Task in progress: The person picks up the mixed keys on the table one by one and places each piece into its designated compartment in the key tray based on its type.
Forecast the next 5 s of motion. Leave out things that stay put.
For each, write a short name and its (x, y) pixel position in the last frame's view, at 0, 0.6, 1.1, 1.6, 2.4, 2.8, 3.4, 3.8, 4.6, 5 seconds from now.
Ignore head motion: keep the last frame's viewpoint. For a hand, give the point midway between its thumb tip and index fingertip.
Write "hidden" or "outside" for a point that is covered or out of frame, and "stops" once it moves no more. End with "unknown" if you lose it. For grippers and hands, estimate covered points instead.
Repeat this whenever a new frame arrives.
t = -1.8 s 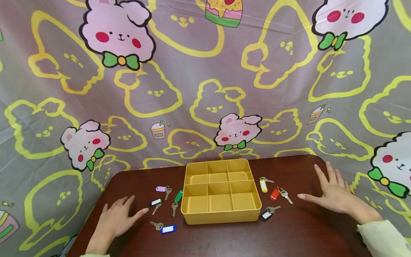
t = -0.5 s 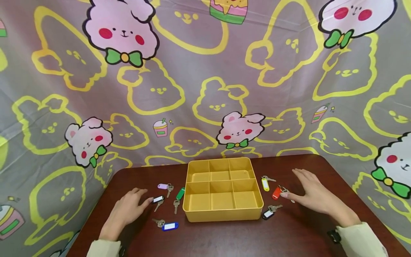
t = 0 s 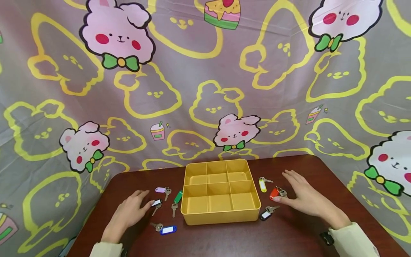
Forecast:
left hand: (150, 198) (154, 198) (158, 202) (159, 203) (162, 204) (161, 205) stops
right hand: (279, 187) (273, 186) (267, 188) (260, 190) (251, 196) (246, 194) stops

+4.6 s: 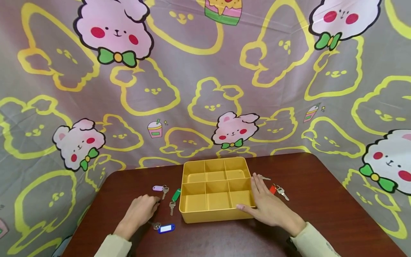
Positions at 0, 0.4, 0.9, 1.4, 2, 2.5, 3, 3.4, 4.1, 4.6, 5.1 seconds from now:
key with black tag: (158, 203) (158, 203) (157, 204) (156, 206) (154, 203) (158, 197) (161, 196) (163, 193) (166, 191) (171, 186) (175, 180)
left hand: (157, 206) (157, 206) (155, 207) (154, 205) (152, 200) (155, 196) (156, 192) (157, 187) (162, 185) (168, 179) (170, 175)

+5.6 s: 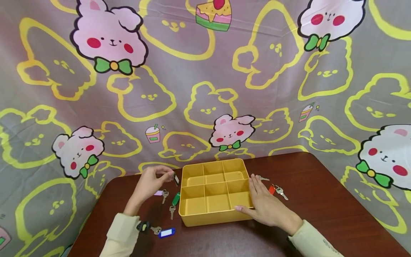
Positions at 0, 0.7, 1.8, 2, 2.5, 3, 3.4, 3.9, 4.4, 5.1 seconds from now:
key with black tag: (176, 178) (182, 173) (189, 170) (190, 170) (193, 169) (196, 168) (197, 168) (197, 169) (198, 170) (199, 182)
left hand: (172, 174) (179, 168) (186, 164) (187, 163) (191, 163) (194, 162) stops

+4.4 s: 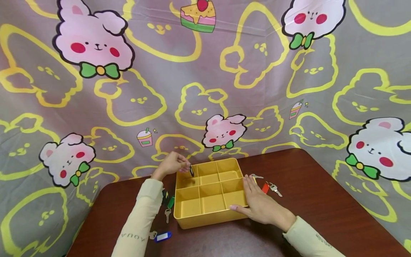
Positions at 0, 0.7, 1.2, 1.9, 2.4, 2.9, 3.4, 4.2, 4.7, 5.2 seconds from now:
key with black tag: (191, 171) (192, 183) stops
left hand: (188, 165) (189, 165) (187, 165) (187, 169) (186, 174) (184, 177) (180, 183) (170, 195) (168, 206) (164, 214)

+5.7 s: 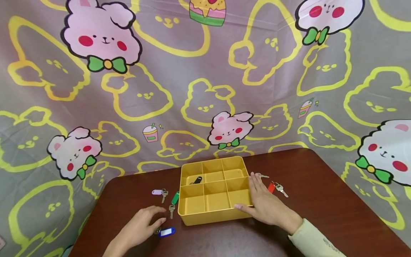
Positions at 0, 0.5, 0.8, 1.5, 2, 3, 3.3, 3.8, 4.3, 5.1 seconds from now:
left hand: (166, 217) (162, 222) (162, 225) (160, 232) (160, 233) (158, 236) (158, 235) (159, 232) (161, 230) (165, 224)

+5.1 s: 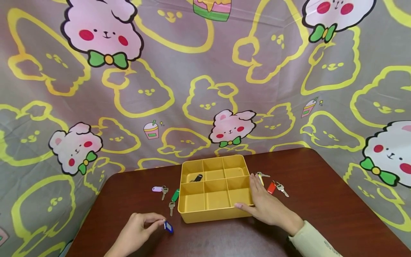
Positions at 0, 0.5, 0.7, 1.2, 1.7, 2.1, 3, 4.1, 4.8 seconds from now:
key with blue tag: (168, 226) (170, 225) (171, 225) (172, 221) (174, 217) (175, 212) (179, 201) (186, 192) (191, 186)
left hand: (165, 222) (167, 220) (168, 220) (170, 216) (170, 212) (172, 208) (175, 196) (184, 187) (189, 181)

